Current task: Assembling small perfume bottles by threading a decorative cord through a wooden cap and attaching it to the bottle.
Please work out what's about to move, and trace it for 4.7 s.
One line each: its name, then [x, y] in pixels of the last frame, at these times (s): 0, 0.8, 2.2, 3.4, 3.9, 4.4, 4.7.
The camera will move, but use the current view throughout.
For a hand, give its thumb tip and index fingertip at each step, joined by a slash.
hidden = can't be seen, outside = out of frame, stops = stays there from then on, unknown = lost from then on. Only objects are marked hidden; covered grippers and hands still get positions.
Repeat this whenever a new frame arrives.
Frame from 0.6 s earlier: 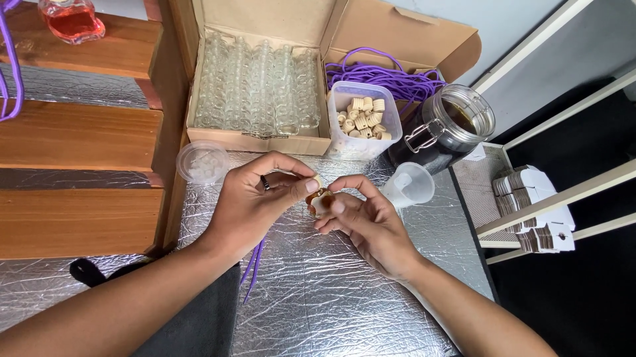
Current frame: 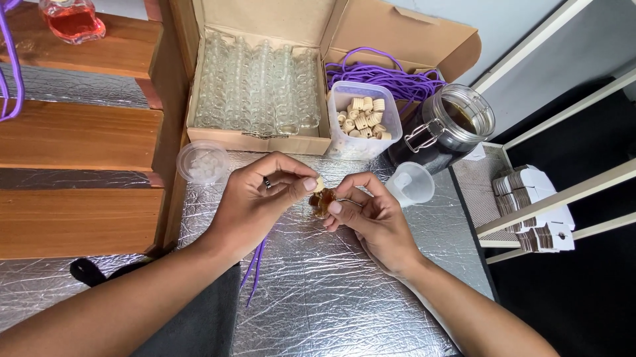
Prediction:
left hand: [314, 183]/[314, 175] [308, 178]/[306, 170] [314, 182]/[315, 170] [323, 196]/[317, 185] [320, 191]/[326, 187] [316, 193]/[322, 186] [317, 196]/[328, 189]
right hand: [332, 208]/[337, 190] [344, 198]/[318, 195] [343, 193]/[321, 194] [327, 218]/[329, 196] [329, 217]/[328, 194] [331, 218]/[327, 198] [330, 224]/[328, 203]

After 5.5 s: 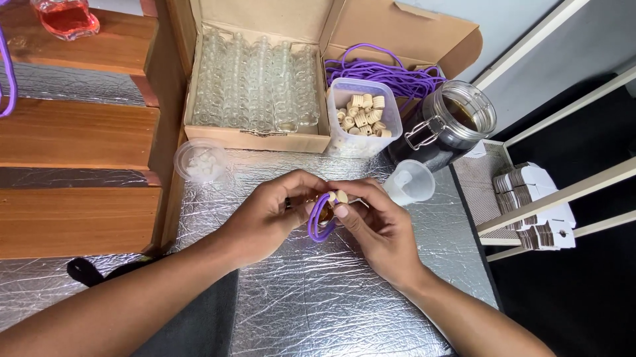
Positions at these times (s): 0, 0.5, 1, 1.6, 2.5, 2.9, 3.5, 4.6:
small glass bottle of amber perfume: [324, 210] [325, 213] [326, 212] [332, 203] [331, 190] [321, 202] [325, 186] [310, 171]
wooden cap with purple cord: [340, 197] [345, 204] [346, 203] [350, 193] [346, 181] [328, 193] [333, 178] [315, 160]
left hand: [316, 205]/[332, 188] [325, 217]/[321, 181] [324, 224]/[313, 193] [321, 217]/[329, 206] [312, 191]/[322, 184] [309, 207]/[320, 185] [293, 197]/[313, 200] [292, 201]/[305, 188]
right hand: [338, 206]/[332, 183] [344, 211]/[339, 195] [342, 211]/[339, 199] [345, 202]/[343, 196] [338, 200]/[340, 186] [328, 207]/[330, 190] [332, 195]/[335, 177] [334, 195]/[323, 171]

